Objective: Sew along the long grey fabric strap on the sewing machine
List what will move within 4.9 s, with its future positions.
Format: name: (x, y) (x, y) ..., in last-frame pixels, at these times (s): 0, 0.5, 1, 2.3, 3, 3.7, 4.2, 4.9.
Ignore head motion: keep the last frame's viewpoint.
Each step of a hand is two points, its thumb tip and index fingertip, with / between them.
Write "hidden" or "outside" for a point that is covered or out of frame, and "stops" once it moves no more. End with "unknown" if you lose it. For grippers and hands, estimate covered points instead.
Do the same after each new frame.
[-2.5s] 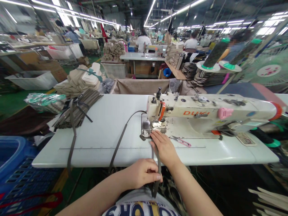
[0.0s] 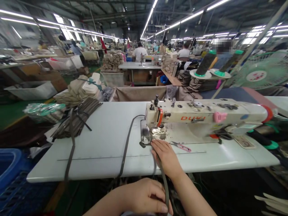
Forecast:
left hand: (170, 214)/(174, 214) (167, 197)/(170, 201) (169, 199)/(171, 203) (116, 142)/(112, 135) (139, 148)/(144, 141) (148, 151)/(154, 141) (148, 148)/(155, 140) (151, 144)/(155, 139)
right hand: (153, 150)/(149, 143) (153, 149)/(150, 142) (153, 149)/(150, 143) (152, 150)/(150, 145) (153, 150)/(150, 145) (153, 151)/(151, 142) (154, 150)/(150, 142) (160, 150)/(155, 148)

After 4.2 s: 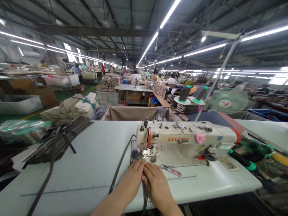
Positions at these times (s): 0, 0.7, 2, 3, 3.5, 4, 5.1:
long grey fabric strap: (142, 158) (144, 163) (144, 169) stops
left hand: (137, 172)/(145, 163) (140, 167)/(145, 161) (140, 168)/(144, 165) stops
right hand: (143, 174)/(140, 165) (149, 175)/(145, 172) outside outside outside outside outside

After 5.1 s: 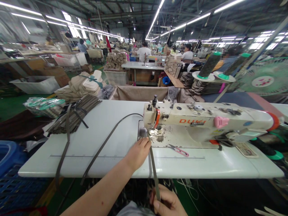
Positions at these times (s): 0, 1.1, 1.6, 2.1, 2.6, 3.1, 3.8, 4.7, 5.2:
right hand: (154, 201)/(152, 212) (156, 195)/(152, 211) (156, 196)/(152, 212) (157, 202)/outside (156, 190)/(151, 192) (158, 196)/(154, 211) (157, 198)/(154, 214) (153, 194)/(153, 197) (152, 195)/(149, 207)

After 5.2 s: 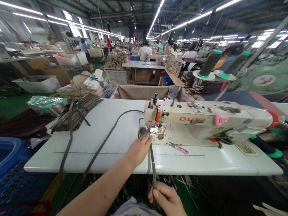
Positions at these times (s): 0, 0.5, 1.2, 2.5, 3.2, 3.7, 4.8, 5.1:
right hand: (153, 190)/(149, 201) (155, 190)/(153, 205) (155, 194)/(152, 209) (153, 189)/(150, 203) (154, 188)/(151, 202) (157, 192)/(152, 208) (156, 189)/(152, 201) (156, 189)/(152, 202)

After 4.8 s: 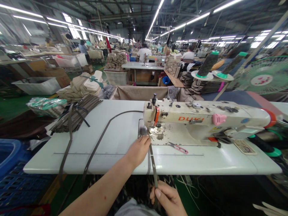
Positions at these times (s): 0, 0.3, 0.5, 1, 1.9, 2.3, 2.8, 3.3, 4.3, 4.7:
right hand: (155, 189)/(152, 202) (155, 190)/(152, 202) (155, 190)/(152, 203) (155, 191)/(150, 205) (156, 185)/(154, 198) (157, 191)/(153, 206) (156, 189)/(153, 204) (156, 192)/(153, 208) (156, 187)/(153, 202) (186, 146)/(182, 140)

